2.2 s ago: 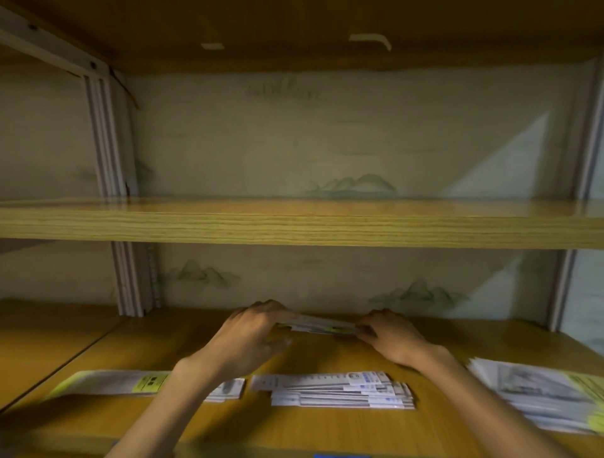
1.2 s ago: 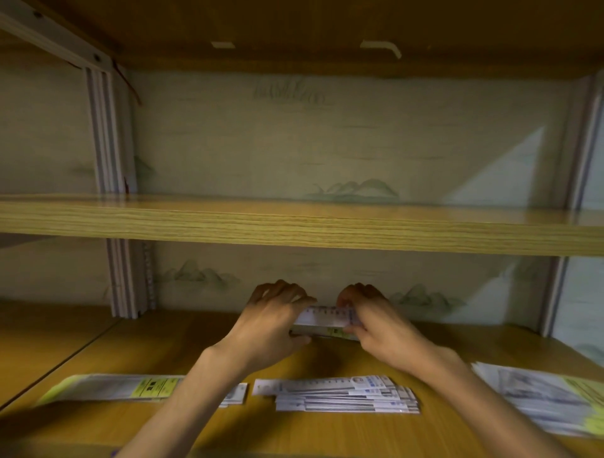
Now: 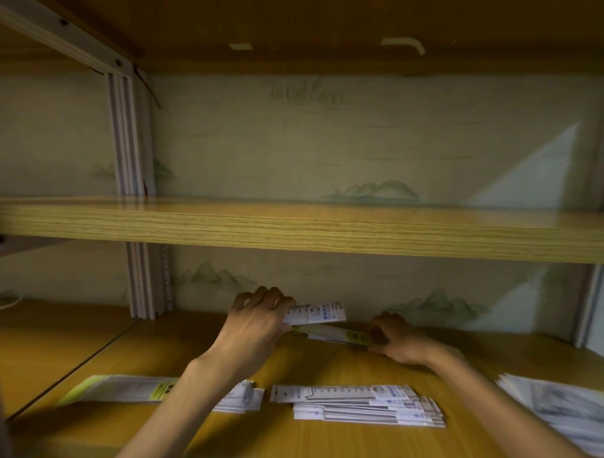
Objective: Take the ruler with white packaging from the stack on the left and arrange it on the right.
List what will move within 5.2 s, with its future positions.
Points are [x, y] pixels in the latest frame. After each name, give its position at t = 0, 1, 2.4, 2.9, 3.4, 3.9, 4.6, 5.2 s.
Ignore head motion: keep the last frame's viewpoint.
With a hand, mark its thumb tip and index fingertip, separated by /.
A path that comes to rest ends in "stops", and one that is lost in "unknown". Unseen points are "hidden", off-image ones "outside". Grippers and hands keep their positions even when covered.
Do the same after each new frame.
ruler in white packaging: [300, 314] [176, 313] [214, 341] [347, 362] [342, 391] [349, 389] stops
ruler in yellow packaging: [335, 334] [211, 349] [153, 395] stops
ruler in yellow packaging: hidden [354, 345] [354, 345] [354, 345] [354, 345] [343, 336] [329, 320] [318, 319]
left hand: [281, 335]/[288, 309] [162, 326]/[172, 293] [211, 355]/[227, 321] [308, 331]/[307, 301] [307, 338]/[310, 314] [304, 329]/[310, 309] [324, 332]/[324, 292] [317, 328]/[318, 302]
right hand: [366, 344]/[364, 328] [247, 355]/[248, 329] [225, 351]/[228, 315] [376, 371]/[368, 348] [375, 398]/[363, 378] [374, 341]/[378, 327] [369, 326]/[365, 312] [351, 310]/[346, 290]

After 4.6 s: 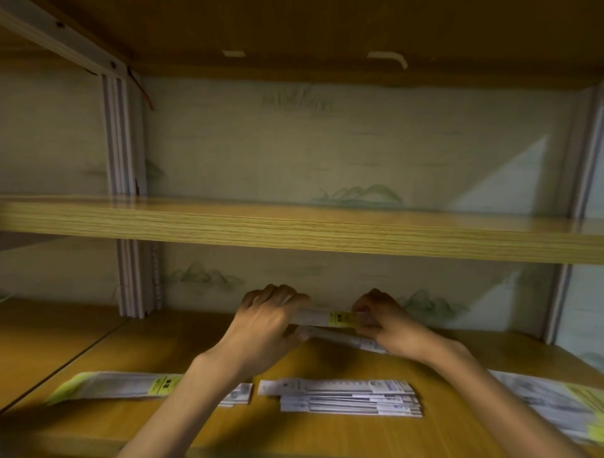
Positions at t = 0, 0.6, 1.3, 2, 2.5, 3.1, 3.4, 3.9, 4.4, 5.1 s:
ruler in yellow packaging: [316, 317] [305, 315] [268, 310] [250, 312] [158, 339] [159, 368] [167, 377] hidden hidden hidden
ruler in white packaging: [344, 339] [344, 339] [341, 338] [347, 316] [266, 315] [251, 327] [256, 332] [291, 336] [343, 354] [339, 386]
left hand: [310, 328]/[311, 291] [304, 324]/[306, 300] [271, 314]/[275, 288] [252, 317]/[261, 286] [161, 351]/[178, 321] [157, 373]/[177, 351] [163, 379]/[182, 353] [280, 351]/[289, 313] [339, 368]/[339, 342] [328, 397]/[327, 373]
right hand: [354, 323]/[351, 310] [337, 307]/[333, 288] [361, 342]/[365, 338] [373, 324]/[367, 309] [298, 323]/[292, 311] [278, 333]/[276, 312] [281, 339]/[278, 319] [321, 341]/[313, 314] [374, 352]/[360, 330] [384, 341]/[382, 342]

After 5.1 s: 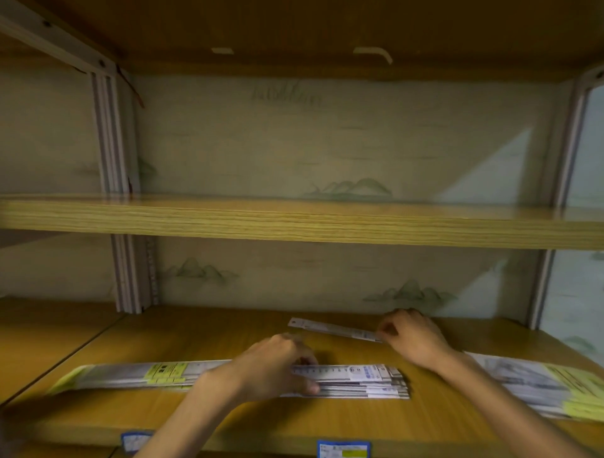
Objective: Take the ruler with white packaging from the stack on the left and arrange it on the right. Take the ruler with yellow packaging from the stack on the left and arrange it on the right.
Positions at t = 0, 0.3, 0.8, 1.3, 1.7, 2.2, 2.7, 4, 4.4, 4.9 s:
ruler in white packaging: [337, 330] [334, 328] [339, 333] [341, 332] [337, 315] [335, 350] [341, 375] [272, 384] stops
left hand: [320, 383]/[319, 361] [325, 382]/[324, 352] [331, 349]/[324, 335] [319, 332]/[315, 315] [318, 327]/[322, 285] [319, 359]/[321, 335] [321, 377]/[323, 355] [140, 391]/[165, 367] [146, 380]/[156, 379] [144, 385]/[169, 359]
right hand: [375, 329]/[373, 330] [355, 328]/[362, 318] [364, 339]/[368, 328] [366, 343]/[366, 318] [365, 321]/[364, 308] [364, 357]/[357, 337] [368, 379]/[359, 362] [175, 388]/[181, 350] [176, 378]/[180, 353] [183, 383]/[191, 358]

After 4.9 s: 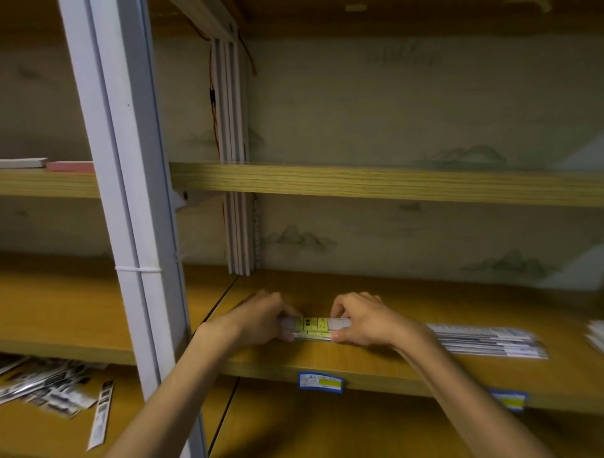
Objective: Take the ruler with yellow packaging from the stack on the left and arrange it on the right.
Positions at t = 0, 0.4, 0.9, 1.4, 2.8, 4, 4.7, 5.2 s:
stack of yellow-packaged rulers: [307, 328] [304, 327] [303, 324] [299, 328] [321, 262] [322, 269] stops
left hand: [293, 334]/[306, 314] [293, 338]/[297, 303] [291, 334]/[300, 304] [294, 326]/[303, 306] [320, 265]/[319, 254] [318, 280]/[313, 235] [316, 285]/[308, 235] [319, 281]/[323, 244]
right hand: [330, 334]/[328, 313] [332, 342]/[338, 322] [330, 339]/[326, 313] [322, 329]/[319, 318] [317, 288]/[313, 269] [323, 277]/[319, 251] [322, 280]/[327, 243] [324, 284]/[333, 240]

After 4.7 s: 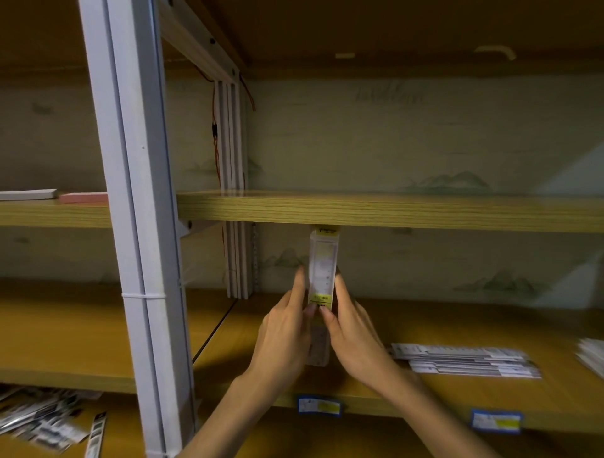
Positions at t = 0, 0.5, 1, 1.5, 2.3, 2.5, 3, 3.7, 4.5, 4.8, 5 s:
stack of yellow-packaged rulers: [322, 295] [320, 294] [299, 283] [298, 310] [302, 350] [302, 351] [302, 353] stops
left hand: [314, 309]/[305, 260] [316, 304]/[319, 268] [302, 290]/[300, 283] [299, 317]/[285, 310] [292, 361]/[298, 339] [292, 362]/[299, 342] [296, 363]/[302, 338] [297, 352]/[295, 335] [298, 347]/[297, 339] stops
right hand: [319, 303]/[323, 267] [321, 307]/[328, 264] [303, 326]/[315, 281] [325, 328]/[314, 300] [321, 359]/[311, 333] [320, 360]/[311, 335] [320, 361]/[312, 338] [323, 361]/[320, 339] [326, 359]/[324, 338] [326, 356]/[324, 343] [326, 357]/[324, 344]

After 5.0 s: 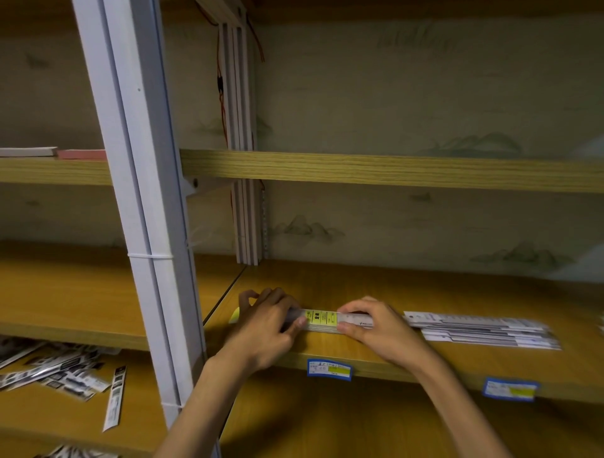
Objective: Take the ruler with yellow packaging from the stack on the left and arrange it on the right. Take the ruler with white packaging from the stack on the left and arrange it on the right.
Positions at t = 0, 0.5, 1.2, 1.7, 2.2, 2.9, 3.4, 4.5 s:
stack of yellow-packaged rulers: [311, 320] [311, 319] [311, 321] [313, 321] [312, 320] [312, 322] [313, 322] [328, 325]
left hand: [305, 313]/[304, 305] [310, 318]/[306, 306] [274, 331]/[288, 297] [264, 325]/[283, 302] [262, 324]/[279, 303] [285, 328]/[295, 309] [283, 326]/[295, 306] [475, 299]/[461, 252]
right hand: [337, 322]/[335, 310] [338, 330]/[334, 308] [362, 335]/[348, 312] [371, 335]/[355, 320] [372, 335]/[354, 320] [355, 331]/[345, 314] [355, 332]/[346, 318] [534, 310]/[515, 282]

